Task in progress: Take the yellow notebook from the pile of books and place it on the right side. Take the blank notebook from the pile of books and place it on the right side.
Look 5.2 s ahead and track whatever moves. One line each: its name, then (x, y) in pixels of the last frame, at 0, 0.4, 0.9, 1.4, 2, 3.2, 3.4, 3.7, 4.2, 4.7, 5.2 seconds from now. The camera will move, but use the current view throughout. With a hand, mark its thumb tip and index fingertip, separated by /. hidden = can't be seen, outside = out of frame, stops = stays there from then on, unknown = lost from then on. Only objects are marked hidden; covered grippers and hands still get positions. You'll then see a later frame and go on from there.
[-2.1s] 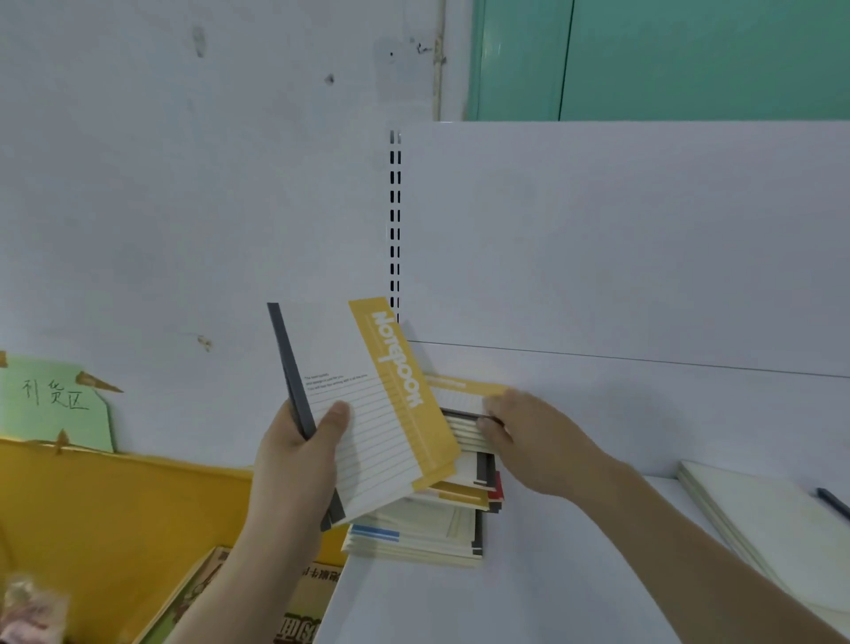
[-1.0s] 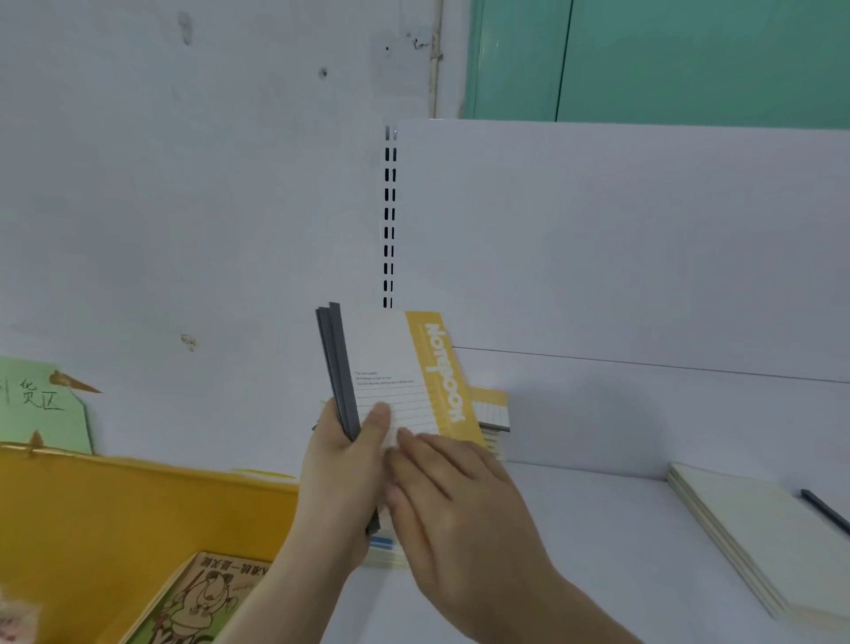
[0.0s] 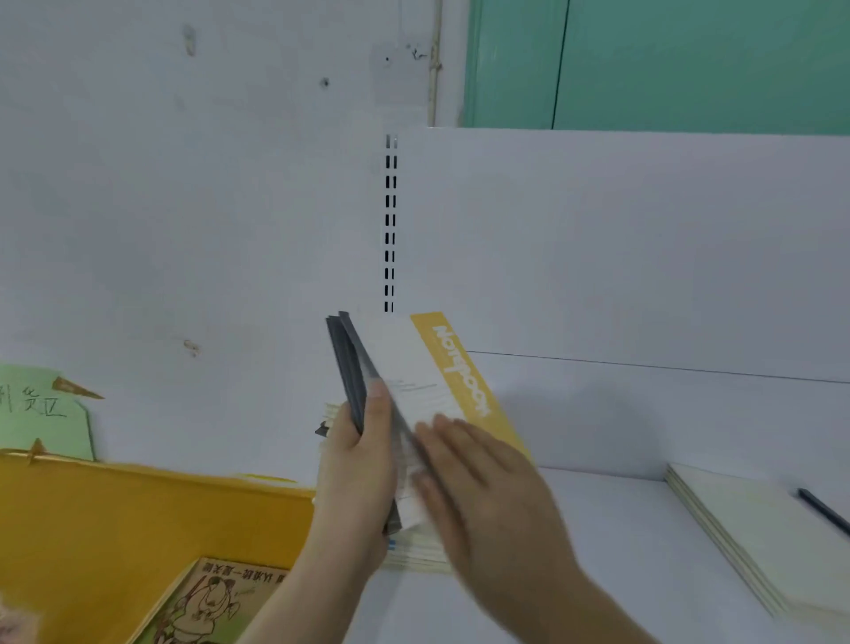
yellow notebook bundle: (422, 405) (521, 434) (603, 524) (591, 520) outside outside outside outside outside outside outside
left hand: (385, 375)/(401, 392) (496, 434)/(493, 415) (601, 540)/(575, 513) (570, 534)/(566, 526) outside outside outside outside outside outside outside/(720, 555)
right hand: (428, 468)/(429, 424) (578, 434)/(603, 394) (651, 559)/(660, 544) (656, 577)/(654, 533) outside outside outside outside outside outside outside/(834, 544)

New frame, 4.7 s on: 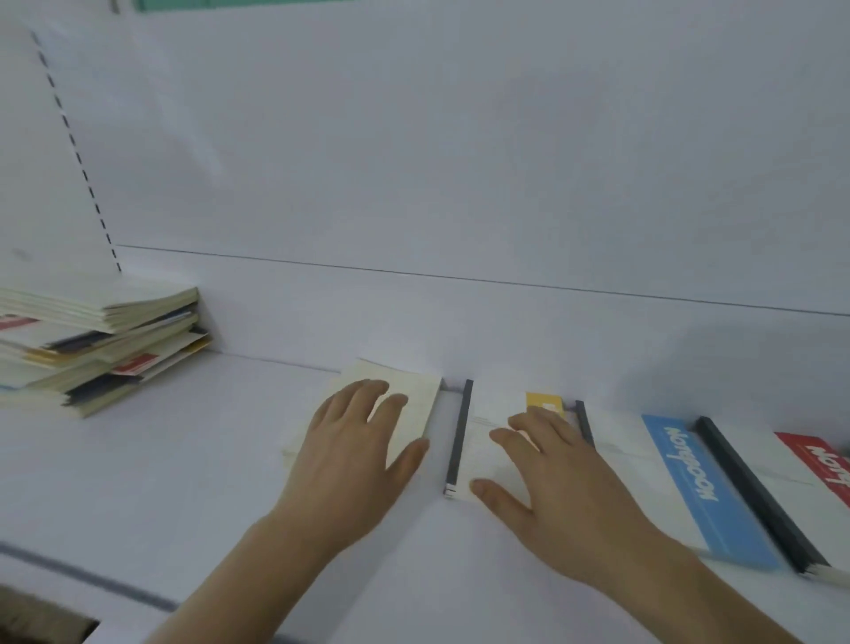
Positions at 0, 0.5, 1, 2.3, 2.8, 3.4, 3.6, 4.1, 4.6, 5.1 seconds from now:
patterned cream notebook bundle: (100, 292) (100, 292) (100, 292) (44, 296) (38, 284) (73, 281) (115, 292) (224, 342) (364, 406) (386, 418)
patterned cream notebook: hidden hidden hidden (88, 291) (55, 232) outside hidden hidden hidden hidden
left hand: (422, 435)/(401, 404) (80, 453)/(104, 385) outside outside outside outside outside/(4, 271) (96, 317)/(132, 319) (253, 488)/(281, 347) (323, 463)/(325, 412)
right hand: (478, 475)/(493, 440) (161, 467)/(235, 390) (19, 344)/(72, 312) (70, 309)/(114, 294) (63, 234)/(101, 244) outside (31, 280)/(95, 255) (154, 360)/(174, 318) (356, 410)/(405, 364) (390, 418)/(412, 411)

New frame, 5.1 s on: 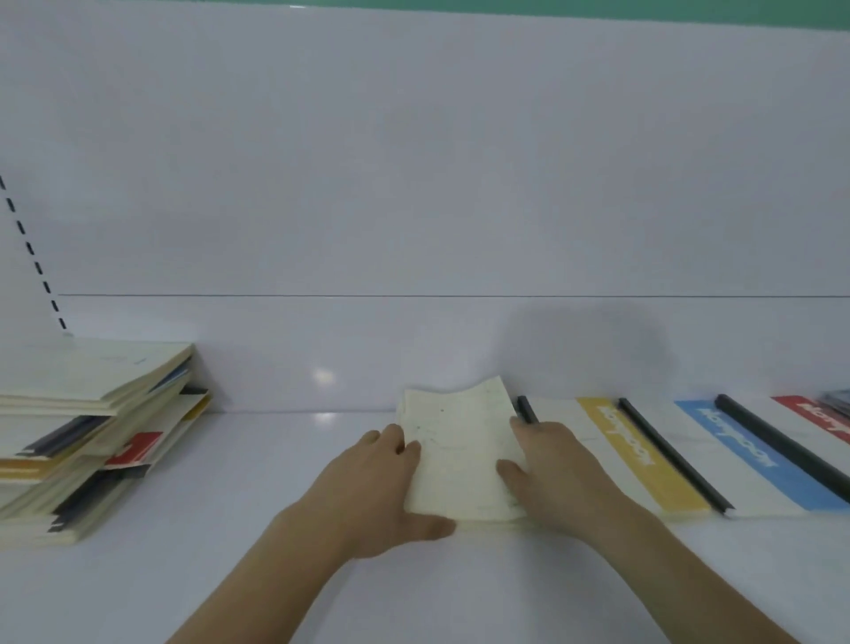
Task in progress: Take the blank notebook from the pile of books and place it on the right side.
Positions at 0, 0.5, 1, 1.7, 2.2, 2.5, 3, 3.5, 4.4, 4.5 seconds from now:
patterned cream notebook bundle: (461, 451) (462, 450) (459, 452) (434, 433) stops
blank cream notebook bundle: (86, 368) (86, 368) (86, 368) (86, 368) (86, 368) (99, 367) (22, 318) (11, 363) (0, 358) (4, 354)
blank cream notebook: hidden hidden hidden hidden hidden hidden outside (40, 362) outside outside
left hand: (455, 521)/(415, 460) (440, 514)/(413, 455) (431, 530)/(410, 449) (385, 476)/(356, 422) (21, 425)/(33, 425) outside outside outside outside outside
right hand: (498, 453)/(510, 441) (483, 526)/(499, 452) (490, 536)/(493, 449) (433, 466)/(451, 401) (85, 421)/(140, 378) (37, 404)/(85, 381) outside (37, 379)/(89, 385) outside outside

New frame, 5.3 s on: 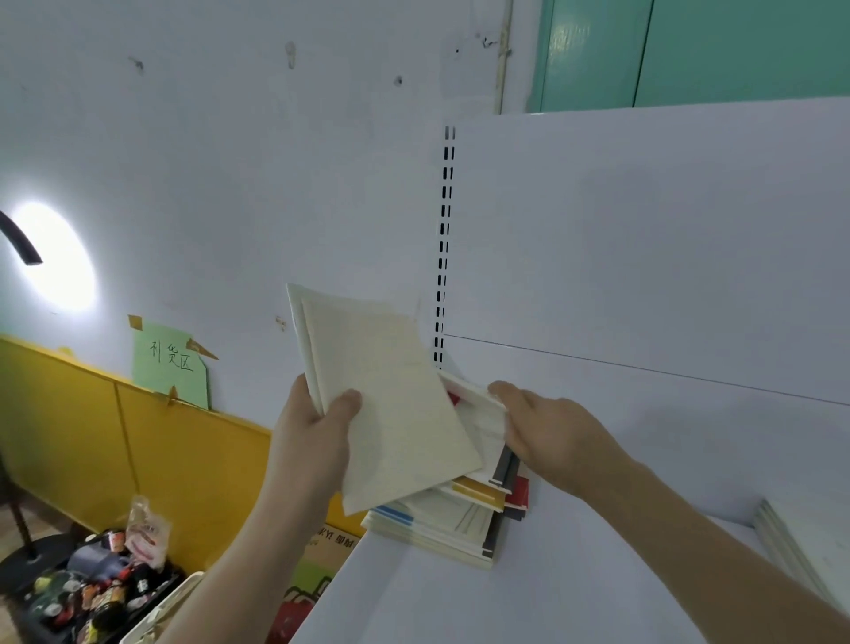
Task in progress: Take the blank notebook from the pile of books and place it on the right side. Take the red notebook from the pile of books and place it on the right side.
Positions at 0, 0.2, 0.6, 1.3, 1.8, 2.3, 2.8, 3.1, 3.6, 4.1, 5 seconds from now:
blank cream notebook bundle: (385, 398) (386, 395) (461, 365) (697, 478) (695, 532) (690, 565) (696, 573) (705, 571) (704, 574) (722, 577) (677, 566)
blank cream notebook: (475, 398) (480, 380) (474, 366) hidden hidden hidden hidden hidden hidden hidden hidden
left hand: (354, 383)/(349, 369) (356, 378)/(352, 366) (443, 369)/(455, 364) (677, 503)/(654, 462) (684, 531)/(638, 495) (654, 541)/(619, 546) (672, 552)/(610, 543) (725, 630)/(636, 533) (685, 641)/(644, 546) outside/(669, 522) (497, 449)/(452, 405)
right hand: (503, 416)/(491, 389) (530, 407)/(528, 402) (471, 459)/(484, 404) (754, 503)/(772, 494) (744, 580)/(765, 531) (785, 583)/(775, 567) (778, 586)/(775, 581) (737, 587)/(769, 567) outside/(763, 582) outside/(775, 551) (524, 461)/(537, 444)

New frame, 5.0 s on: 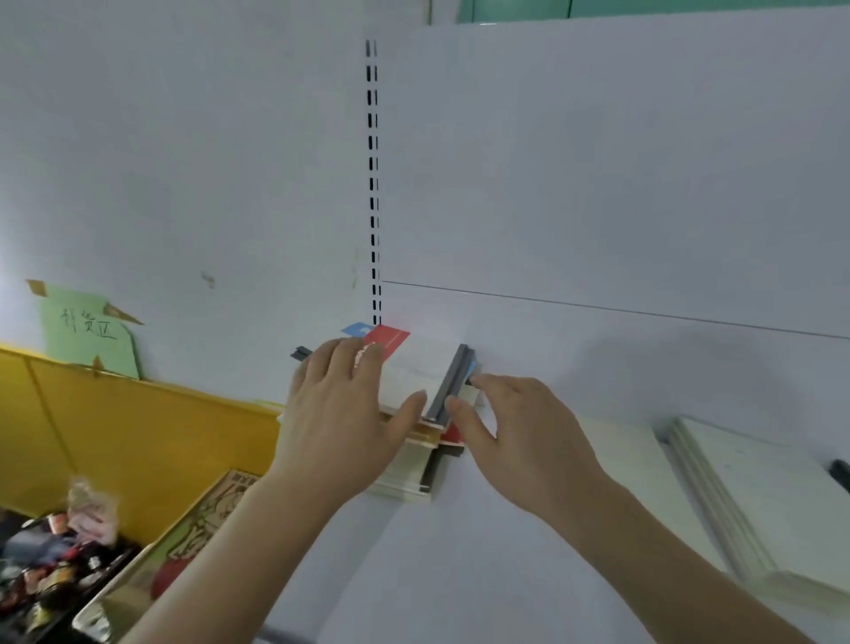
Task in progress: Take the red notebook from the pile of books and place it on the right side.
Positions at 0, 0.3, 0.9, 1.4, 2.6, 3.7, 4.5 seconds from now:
red notebook bundle: (412, 372) (391, 370) (388, 381) (361, 451) (320, 441) (382, 457) (335, 449)
red-striped notebook: hidden hidden hidden (358, 342) (481, 332) (372, 458) (317, 447)
red-striped notebook: hidden hidden hidden hidden hidden (336, 357) (434, 370)
left hand: (424, 387)/(382, 348) (383, 427)/(366, 401) (347, 332)/(332, 262) (330, 395)/(343, 406) (284, 386)/(292, 413) (346, 417)/(366, 395) (279, 442)/(306, 417)
right hand: (452, 397)/(468, 381) (420, 385)/(449, 424) (453, 326)/(438, 327) (472, 320)/(462, 348) (547, 322)/(545, 326) (383, 351)/(436, 315) (446, 373)/(456, 424)

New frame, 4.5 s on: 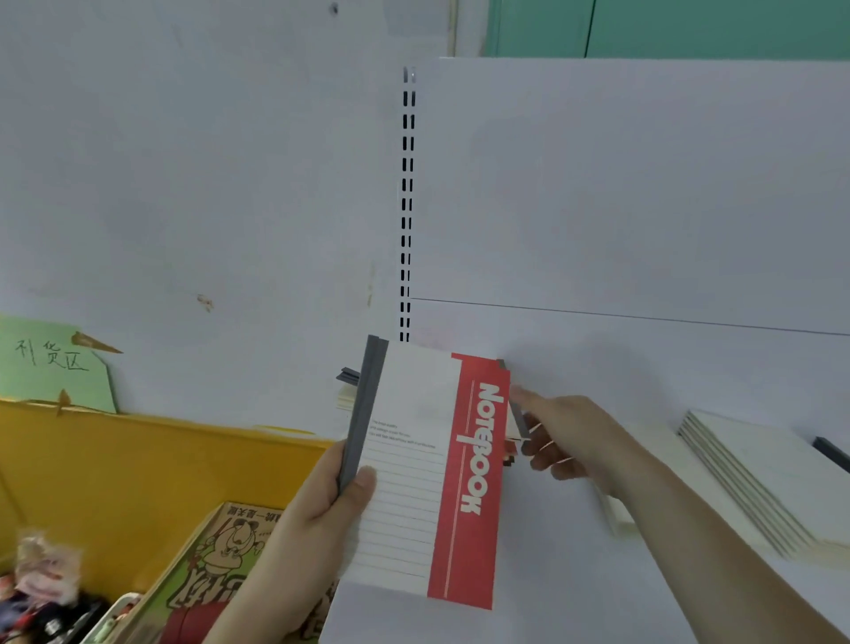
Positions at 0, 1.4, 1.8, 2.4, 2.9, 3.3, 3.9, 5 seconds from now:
red notebook bundle: (425, 471) (428, 497) (441, 514) (403, 494) (414, 483) (447, 494) (503, 483) (528, 486)
red-striped notebook: (502, 385) (476, 533) (443, 515) (405, 494) (416, 483) hidden hidden hidden
red-striped notebook: hidden (396, 383) (431, 379) (471, 374) (598, 358) (561, 510) (511, 476) hidden
left hand: (371, 470)/(391, 442) (384, 493)/(414, 476) (408, 506)/(403, 470) (366, 501)/(362, 465) (380, 487)/(379, 453) (406, 463)/(425, 461) (456, 487)/(452, 460) (474, 502)/(478, 487)
right hand: (511, 387)/(521, 435) (468, 401)/(474, 380) (398, 394)/(459, 371) (492, 397)/(514, 432) (692, 325)/(686, 324) (581, 409)/(588, 392) (549, 360)/(590, 319) (580, 515)/(570, 483)

